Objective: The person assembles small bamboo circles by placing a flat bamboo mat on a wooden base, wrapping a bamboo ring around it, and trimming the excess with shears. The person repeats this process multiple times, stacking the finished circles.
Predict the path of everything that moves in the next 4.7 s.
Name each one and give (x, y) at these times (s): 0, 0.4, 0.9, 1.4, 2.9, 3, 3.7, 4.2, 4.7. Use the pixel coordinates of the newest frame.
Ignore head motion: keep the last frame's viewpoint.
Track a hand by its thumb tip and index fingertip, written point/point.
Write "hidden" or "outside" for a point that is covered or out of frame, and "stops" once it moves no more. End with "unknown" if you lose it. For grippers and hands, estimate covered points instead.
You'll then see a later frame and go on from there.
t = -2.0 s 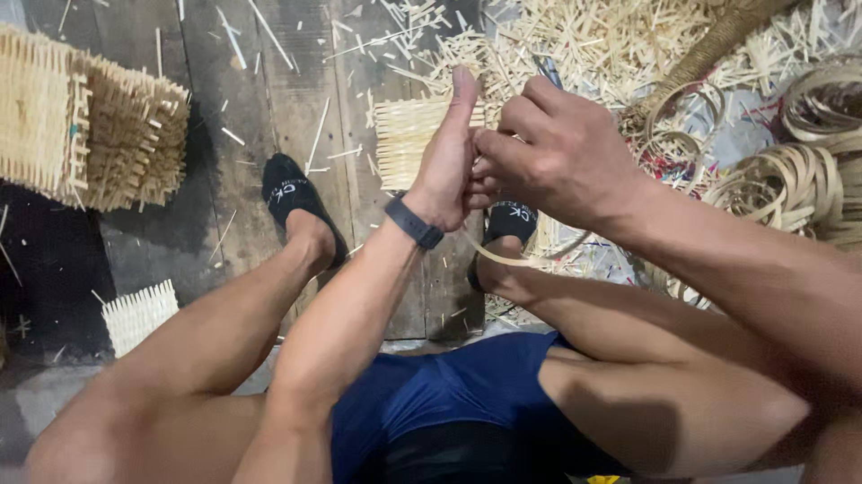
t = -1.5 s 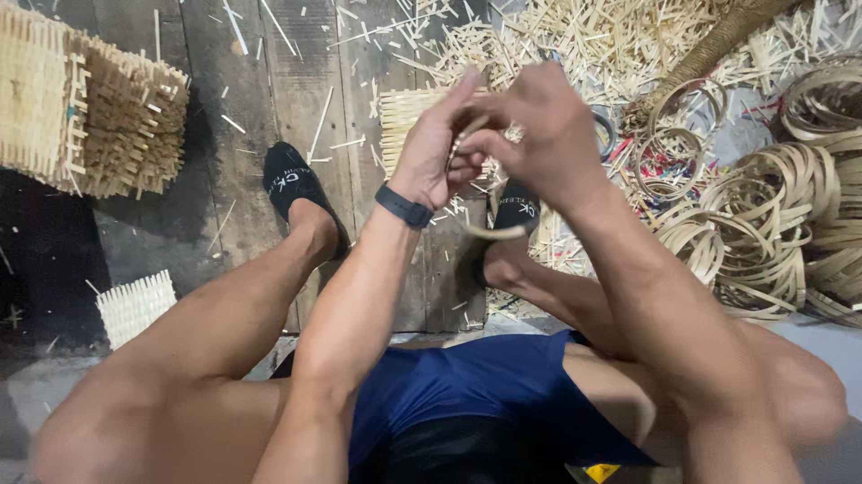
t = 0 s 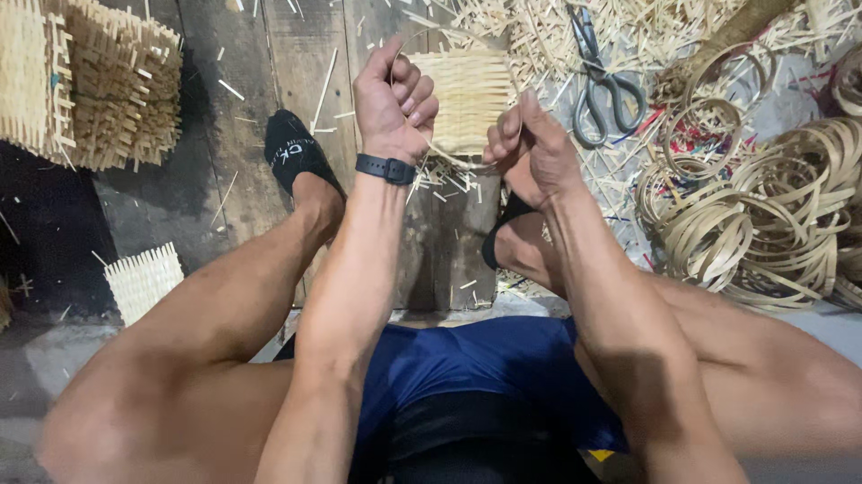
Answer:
bamboo ring: (465, 114) (460, 93) (447, 112) (450, 105) (458, 115) (459, 115) (458, 128) (449, 123) (442, 110)
woven bamboo mat: (461, 104) (461, 104) (461, 104) (461, 104) (461, 106) (462, 107) (458, 125) (449, 121) (445, 110)
left hand: (396, 36)/(395, 75) (409, 71)/(407, 82) (403, 106)/(398, 99) (410, 97)/(400, 89) (462, 61)/(459, 54) (461, 60)/(458, 53) (459, 72)/(455, 72) (417, 84)/(416, 78) (452, 90)/(455, 47)
right hand: (541, 87)/(513, 125) (506, 90)/(505, 90) (493, 103)/(497, 98) (491, 94)/(497, 89) (445, 151)/(442, 169) (445, 152)/(443, 173) (485, 96)/(490, 110) (548, 69)/(540, 82) (775, 30)/(767, 43)

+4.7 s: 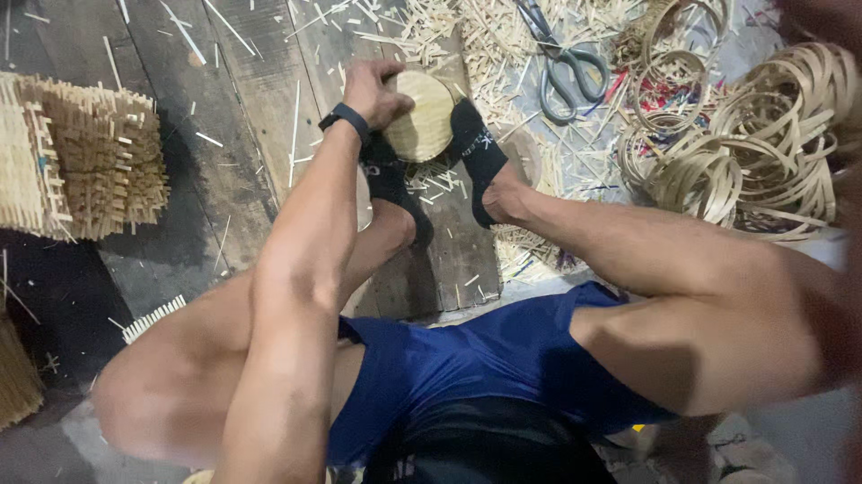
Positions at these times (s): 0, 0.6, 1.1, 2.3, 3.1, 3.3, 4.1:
bamboo ring: (415, 117) (407, 127) (411, 125) (427, 124) (430, 126) (425, 128) (421, 123)
round wooden base with block handle: hidden (406, 124) (412, 119) (427, 121) (429, 122) (430, 125) (421, 123)
large metal shears: (555, 54) (553, 56) (558, 97) (505, 95) (503, 86) (490, 92) (492, 101)
left hand: (419, 96)/(414, 55) (434, 170)/(423, 141) (443, 147)/(442, 115) (437, 144)/(412, 100) (452, 149)/(433, 97) (439, 157)/(450, 105) (446, 144)/(390, 97)
right hand: outside (558, 108)/(578, 77) (546, 143)/(560, 133) (519, 119)/(543, 98) (521, 114)/(543, 96) (513, 121)/(536, 94) (525, 117)/(534, 105)

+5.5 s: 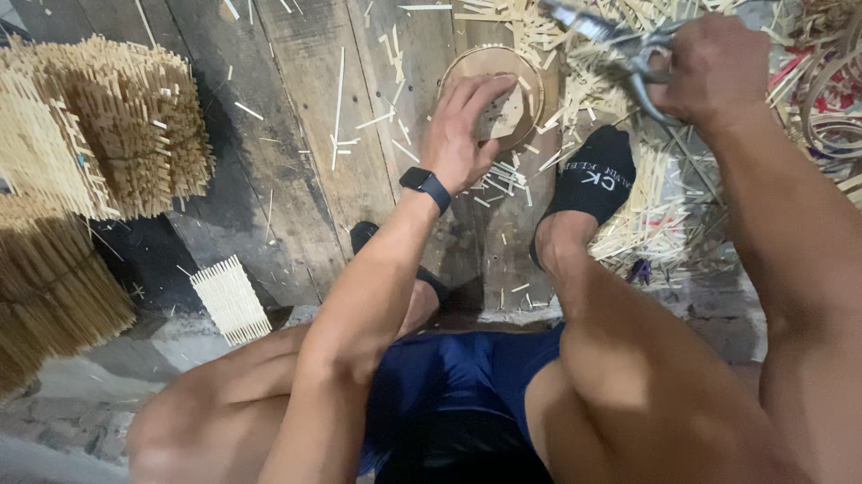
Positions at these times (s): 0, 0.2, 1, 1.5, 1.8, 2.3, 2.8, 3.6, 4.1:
bamboo ring: (492, 98) (505, 102) (522, 121) (509, 102) (511, 101) (516, 115) (464, 81) (476, 108) outside
woven bamboo mat: hidden hidden hidden hidden hidden (510, 112) (464, 81) (476, 108) outside
round wooden base with block handle: (496, 104) (510, 106) (525, 127) (513, 104) (517, 102) (536, 126) (593, 127) (593, 118) (590, 121)
large metal shears: (626, 44) (691, 29) (698, 20) stops
left hand: (490, 141)/(507, 80) (529, 133)/(497, 80) (500, 68)/(496, 66) (479, 129)/(486, 120) (480, 127)/(482, 113) (482, 80)/(484, 97) (402, 93)/(432, 76) (420, 104)/(439, 98) outside
right hand: (642, 77)/(683, 69) (674, 60)/(736, 33) (551, 90)/(557, 95) (550, 106)/(557, 117) (556, 109)/(562, 104) (529, 126)/(548, 116) (608, 121)/(581, 120) (615, 113)/(590, 114) (615, 113)/(589, 120)

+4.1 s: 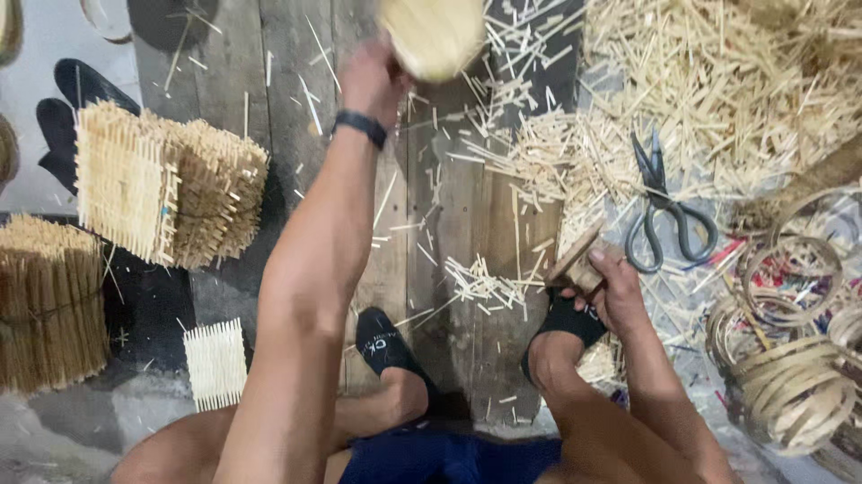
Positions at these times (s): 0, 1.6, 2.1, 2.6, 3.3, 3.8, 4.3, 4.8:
round wooden base with block handle: (579, 258) (500, 227) (500, 227) hidden hidden hidden hidden hidden
woven bamboo mat: (124, 181) (132, 171) (372, 178) (495, 235) (491, 233) (476, 229) (486, 239) (486, 239)
bamboo ring: hidden hidden hidden hidden hidden hidden (790, 256) (580, 298)
left hand: (387, 21)/(403, 28) (161, 182)/(137, 166) (404, 219)/(414, 192) (462, 234)/(455, 216) (478, 271)/(474, 271) (448, 268)/(445, 268) (477, 292)/(480, 290) (516, 240)/(535, 232)
right hand: (598, 256)/(577, 257) (572, 229)/(563, 234) (604, 215)/(567, 218) (535, 232)/(538, 222) (526, 234)/(534, 225) (673, 221)/(690, 218) (741, 285)/(746, 287) (632, 306)/(672, 260)

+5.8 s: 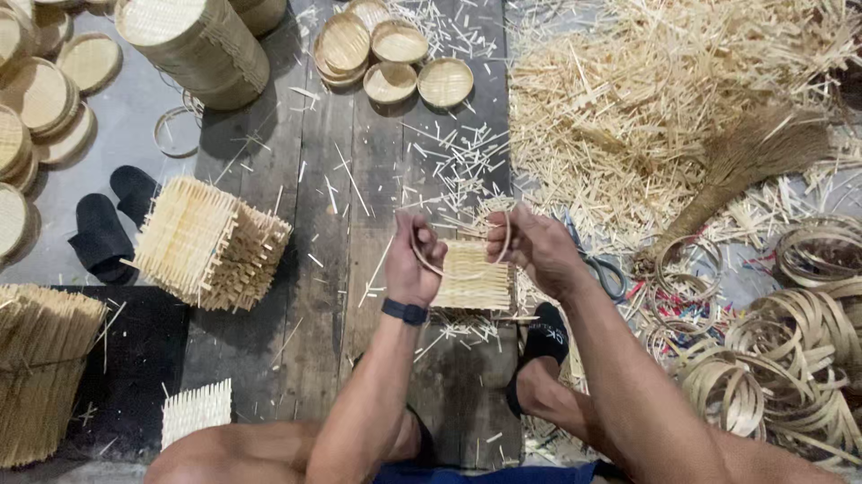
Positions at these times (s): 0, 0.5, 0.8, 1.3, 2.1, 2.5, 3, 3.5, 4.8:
bamboo ring: (461, 242) (474, 272) (467, 262) (464, 283) (467, 277) (467, 281) (473, 288) (475, 286) (468, 279)
left hand: (413, 214)/(424, 224) (442, 230)/(443, 241) (425, 242)/(428, 246) (429, 275)/(426, 270) (432, 269)/(428, 264) (432, 272)/(428, 267) (472, 251)/(471, 248) (468, 248)/(466, 251) (469, 262)/(474, 244)
right hand: (520, 206)/(494, 224) (499, 229)/(499, 258) (501, 262)/(502, 259) (498, 278)/(504, 274) (498, 270)/(503, 267) (496, 273)/(503, 270) (460, 323)/(457, 336) (502, 268)/(508, 272) unknown

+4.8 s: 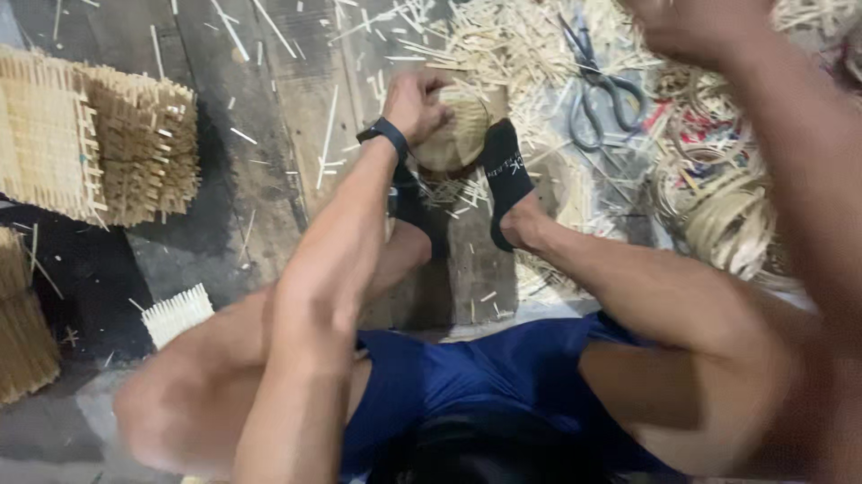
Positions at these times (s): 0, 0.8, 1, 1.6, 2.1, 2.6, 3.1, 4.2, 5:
large metal shears: (593, 81) (595, 105) (584, 130) (540, 123) (528, 118) (523, 117) (532, 114) (530, 115) (523, 117)
left hand: (447, 105)/(451, 78) (481, 158)/(462, 112) (477, 170)/(477, 119) (473, 157)/(428, 122) (461, 163)/(453, 108) (463, 160)/(477, 110) (477, 166)/(482, 123) (468, 160)/(448, 104) (453, 163)/(477, 117)

